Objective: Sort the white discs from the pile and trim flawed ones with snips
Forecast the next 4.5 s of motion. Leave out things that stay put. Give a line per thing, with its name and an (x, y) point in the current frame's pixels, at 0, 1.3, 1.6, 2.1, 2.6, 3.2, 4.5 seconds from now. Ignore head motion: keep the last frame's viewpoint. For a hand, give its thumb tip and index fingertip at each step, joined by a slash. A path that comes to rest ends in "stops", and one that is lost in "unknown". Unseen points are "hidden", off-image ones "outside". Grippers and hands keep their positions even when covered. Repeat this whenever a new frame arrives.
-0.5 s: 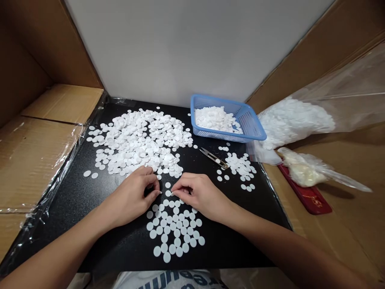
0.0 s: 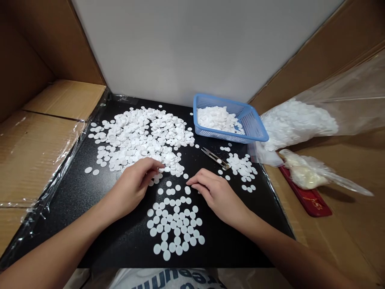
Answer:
left hand: (156, 170)/(161, 172) (159, 173)/(165, 175) (154, 167)/(161, 165) (161, 191)/(172, 198) (165, 174)/(168, 175) (168, 172)/(167, 175) (171, 176)/(172, 177)
right hand: (195, 182)/(187, 188) (179, 175)/(181, 181) (180, 173)/(180, 183) (181, 173)/(180, 182) (185, 171)/(183, 174) (183, 179)/(183, 185) (184, 179)/(179, 181)

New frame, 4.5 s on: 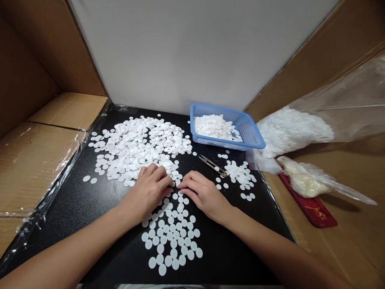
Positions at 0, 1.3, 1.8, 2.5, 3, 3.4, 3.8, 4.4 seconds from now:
left hand: (169, 185)/(170, 185) (170, 179)/(171, 181) (167, 190)/(165, 197) (167, 185)/(166, 185) (162, 190)/(161, 194) (154, 215)/(153, 220) (145, 185)/(149, 188) (136, 182)/(140, 186)
right hand: (181, 187)/(177, 190) (182, 185)/(183, 188) (190, 196)/(186, 204) (184, 194)/(182, 199) (176, 176)/(179, 177) (182, 181)/(181, 184) (165, 193)/(161, 196) (162, 192)/(167, 199)

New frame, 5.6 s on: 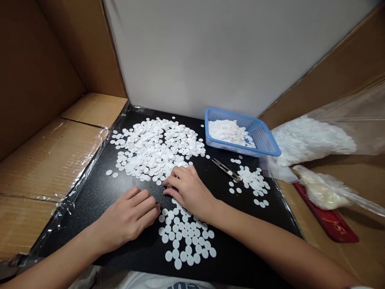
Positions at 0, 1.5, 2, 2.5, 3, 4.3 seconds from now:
left hand: (157, 209)/(158, 212) (160, 201)/(169, 200) (162, 179)/(162, 179) (162, 179)/(160, 186) (165, 177)/(169, 181) (166, 189)/(163, 193)
right hand: (165, 189)/(165, 189) (181, 185)/(181, 187) (181, 179)/(180, 179) (176, 174)/(178, 179) (180, 187)/(179, 190) (185, 193)/(188, 195)

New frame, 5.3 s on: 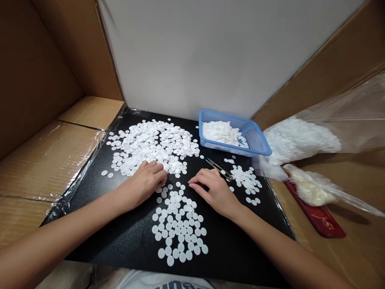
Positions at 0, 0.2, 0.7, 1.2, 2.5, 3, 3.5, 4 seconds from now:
small batch of white discs: (179, 226) (179, 226) (181, 228) (182, 234) (178, 255) (176, 273) (171, 282) (177, 278)
left hand: (164, 180)/(162, 186) (157, 181)/(161, 190) (170, 200)/(176, 183) (201, 280)/outside (188, 266)/(207, 260) (185, 264)/(203, 267) (182, 268)/(198, 255) (181, 270)/(197, 273)
right hand: (191, 182)/(189, 186) (194, 189)/(184, 185) (180, 194)/(167, 184) (180, 204)/(172, 207) (158, 236)/(156, 225) (154, 273)/(160, 266) (149, 282)/(143, 270) (165, 254)/(170, 251)

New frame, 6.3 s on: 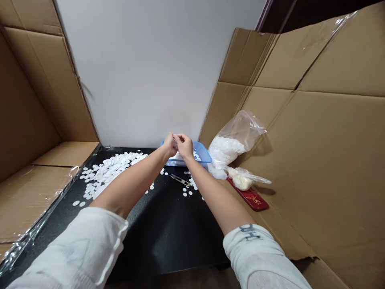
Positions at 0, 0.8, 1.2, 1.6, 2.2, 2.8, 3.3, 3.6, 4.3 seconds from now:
large pile of white discs: (113, 172) (126, 175) (125, 177) (127, 176) stops
right hand: (174, 134)/(171, 135) (132, 197)/(131, 184) (149, 226)/(141, 205) (147, 210)/(142, 192) (156, 249)/(148, 219) (168, 207)/(163, 206) (159, 220)/(151, 214) (157, 218)/(150, 214) (160, 207)/(157, 210)

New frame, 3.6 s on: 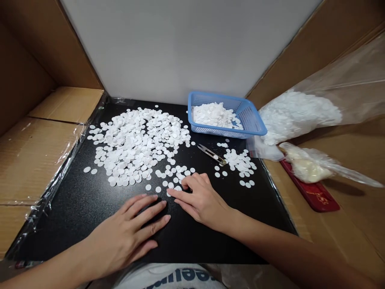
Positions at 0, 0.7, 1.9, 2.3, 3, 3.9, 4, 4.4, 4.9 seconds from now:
left hand: (155, 241)/(172, 219) outside (165, 204)/(163, 207) (161, 198)/(158, 199) (164, 183)/(162, 183) (165, 180)/(162, 185) (167, 179)/(166, 183) (182, 174)/(177, 180) (178, 173)/(178, 178)
right hand: (177, 197)/(168, 191) (183, 189)/(176, 189) (180, 189)/(181, 194) (179, 203)/(178, 205) (199, 172)/(190, 173) (190, 186)/(193, 193) (190, 187)/(193, 194) (197, 175)/(199, 181) (193, 186)/(193, 189)

